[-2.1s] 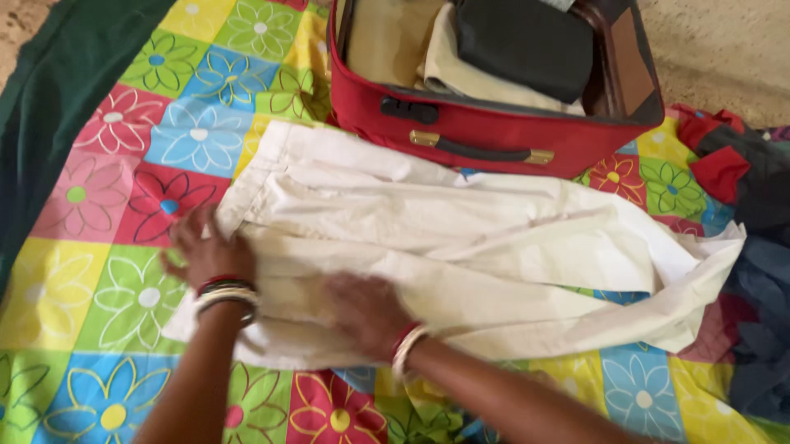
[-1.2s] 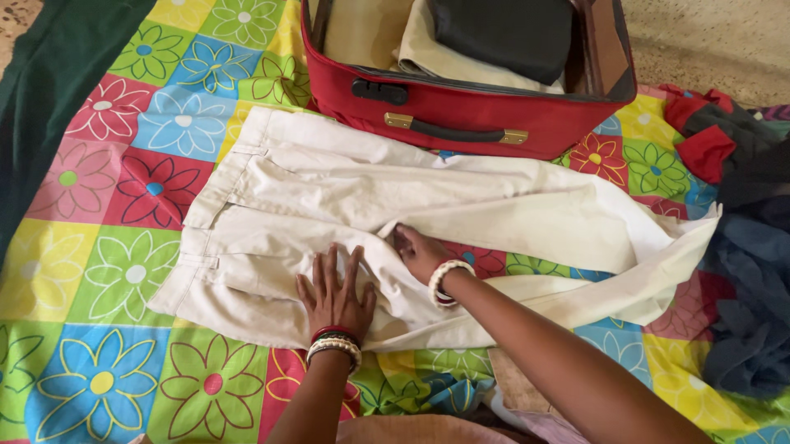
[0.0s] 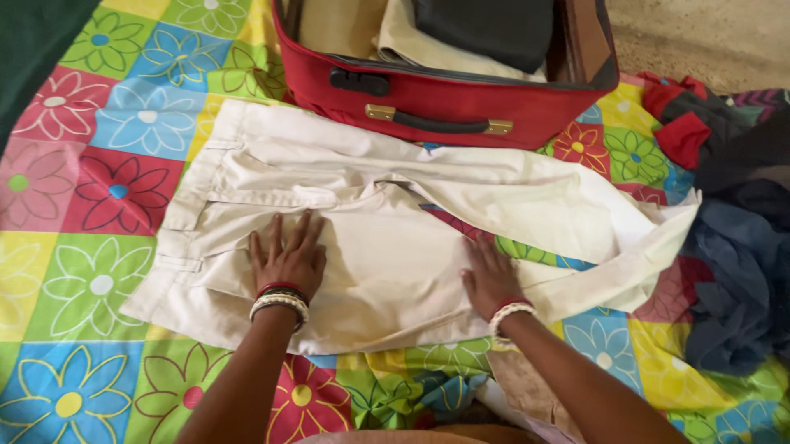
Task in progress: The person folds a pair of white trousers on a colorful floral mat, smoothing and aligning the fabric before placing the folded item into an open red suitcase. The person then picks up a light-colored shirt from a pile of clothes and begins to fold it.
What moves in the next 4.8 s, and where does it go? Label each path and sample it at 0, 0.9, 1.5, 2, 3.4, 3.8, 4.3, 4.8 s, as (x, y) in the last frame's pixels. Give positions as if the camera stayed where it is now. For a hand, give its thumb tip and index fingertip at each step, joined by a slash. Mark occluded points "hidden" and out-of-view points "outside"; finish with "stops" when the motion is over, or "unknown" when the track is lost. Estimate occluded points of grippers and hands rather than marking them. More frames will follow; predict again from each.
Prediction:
white trousers: (407, 234) (399, 242) (393, 246) (390, 257) (417, 253) (421, 255) (431, 259) (420, 246)
left hand: (321, 251)/(320, 217) (420, 313)/(435, 283) (469, 355)/(491, 343) (479, 349)/(486, 327) (315, 266)/(304, 232) (357, 292)/(358, 255) (241, 285)/(215, 254) (340, 282)/(331, 246)
right hand: (462, 271)/(465, 235) (540, 303)/(530, 275) (612, 309)/(605, 305) (556, 318)/(552, 313) (416, 278)/(415, 239) (361, 299)/(348, 258) (339, 306)/(329, 265) (428, 285)/(423, 246)

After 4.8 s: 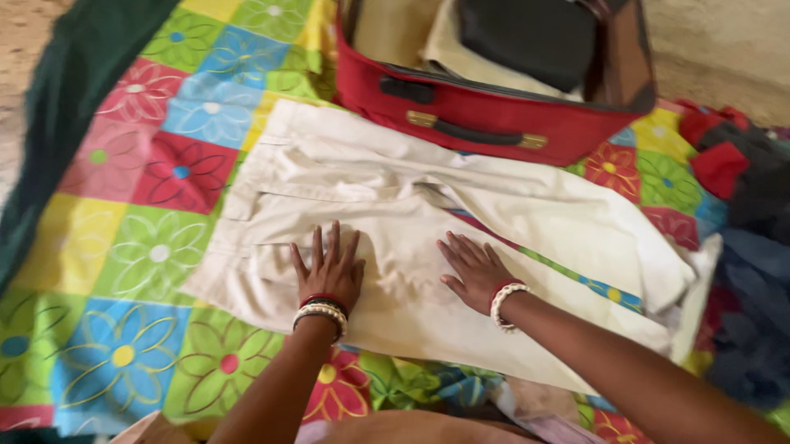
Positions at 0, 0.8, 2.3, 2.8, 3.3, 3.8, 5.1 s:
white trousers: (438, 241) (429, 238) (470, 240) (479, 233) (476, 236) (471, 235) (463, 243)
left hand: (361, 267)/(355, 232) (509, 323)/(525, 288) (585, 300)/(580, 285) (594, 304)/(604, 286) (600, 304)/(596, 284) (594, 296)/(576, 280) (584, 319)/(593, 287)
right hand: (443, 279)/(441, 242) (599, 322)/(614, 296) (732, 374)/(749, 369) (676, 325)/(670, 305) (723, 305)/(716, 306) (667, 316)/(709, 303) (650, 298)/(660, 291)

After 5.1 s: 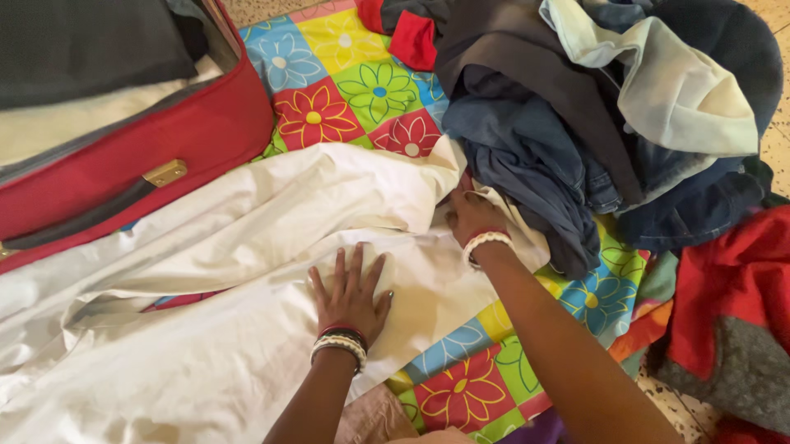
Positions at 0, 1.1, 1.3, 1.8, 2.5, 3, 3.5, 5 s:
white trousers: (210, 314) (215, 315) (211, 312) (185, 324) (189, 355) (181, 369) (166, 357) (158, 356)
left hand: (389, 295)/(380, 254) (343, 281)/(326, 243) (361, 289)/(346, 251) (335, 315)/(323, 274) (212, 381)/(180, 346) (137, 364)/(143, 354) (72, 337)/(64, 311) (42, 313)/(55, 309)
right hand: (451, 215)/(457, 200) (464, 229)/(476, 199) (425, 259)/(432, 224) (359, 309)/(353, 266) (299, 347)/(279, 314) (240, 332)/(223, 321) (201, 301)/(182, 279) (71, 268)/(85, 258)

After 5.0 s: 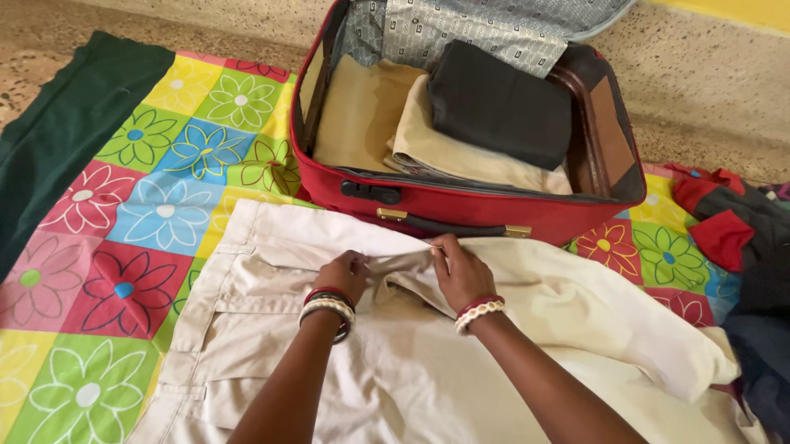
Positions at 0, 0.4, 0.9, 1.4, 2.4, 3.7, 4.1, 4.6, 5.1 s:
white trousers: (426, 339) (419, 359) (434, 372) (449, 375) (476, 401) (471, 405) (414, 381) (389, 332) (414, 346)
left hand: (364, 258)/(362, 258) (303, 222)/(276, 242) (299, 255)/(270, 254) (227, 278)/(217, 267) (184, 399)/(186, 405) (172, 442)/outside (200, 415)/(184, 413) (123, 311)/(105, 309) (239, 333)/(219, 297)
right hand: (433, 252)/(437, 249) (418, 323)/(414, 317) (405, 392)/(401, 382) (424, 328)/(428, 321) outside (354, 352)/(355, 340) (298, 335)/(308, 307) (257, 237)/(255, 218) (322, 337)/(294, 308)

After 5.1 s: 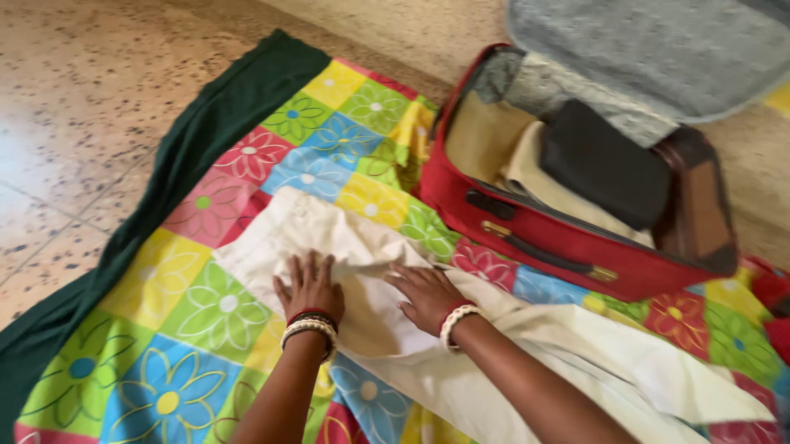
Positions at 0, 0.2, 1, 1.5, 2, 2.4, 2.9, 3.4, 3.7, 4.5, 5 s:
white trousers: (475, 339) (456, 338) (433, 320) (435, 335) (444, 333) (441, 347) (442, 337) (462, 342) (462, 349) (469, 349) (485, 350)
left hand: (334, 285)/(327, 252) (356, 296)/(348, 260) (483, 323)/(489, 293) (494, 400)/(510, 394) (556, 376)/(556, 342) (558, 443)/(585, 437) outside (541, 440)/(583, 435) outside/(587, 441) outside outside
right hand: (401, 307)/(386, 276) (456, 332)/(438, 304) (531, 402)/(524, 367) (590, 369)/(576, 366) (554, 381)/(545, 366) (620, 386)/(618, 388) (622, 435)/outside (584, 384)/(613, 367) outside outside outside

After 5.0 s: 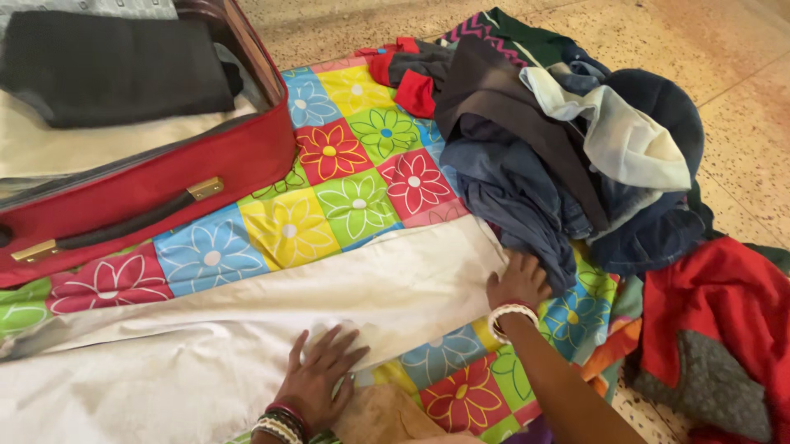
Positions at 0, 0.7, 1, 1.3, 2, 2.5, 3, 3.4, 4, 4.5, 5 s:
white trousers: (222, 352) (203, 373) (208, 379) (207, 389) (188, 397) (185, 383) (179, 385) (176, 382) (163, 370) (150, 380) (153, 366)
left hand: (348, 379)/(364, 345) (238, 302)/(238, 285) (240, 306)/(233, 294) (235, 329)/(235, 329) (232, 324)/(226, 301) (154, 301)/(148, 281) (36, 311)/(63, 298) (30, 338)/(38, 327) (34, 313)/(24, 288) (191, 340)/(180, 316) (202, 329)/(187, 293)
right hand: (492, 277)/(506, 255) (425, 253)/(418, 244) (439, 262)/(436, 254) (440, 260)/(432, 254) (328, 268)/(334, 260) (268, 323)/(267, 309) (261, 281)/(264, 278) (258, 284)/(263, 285) (270, 274)/(278, 268) (267, 323)/(250, 296) (370, 292)/(365, 263)

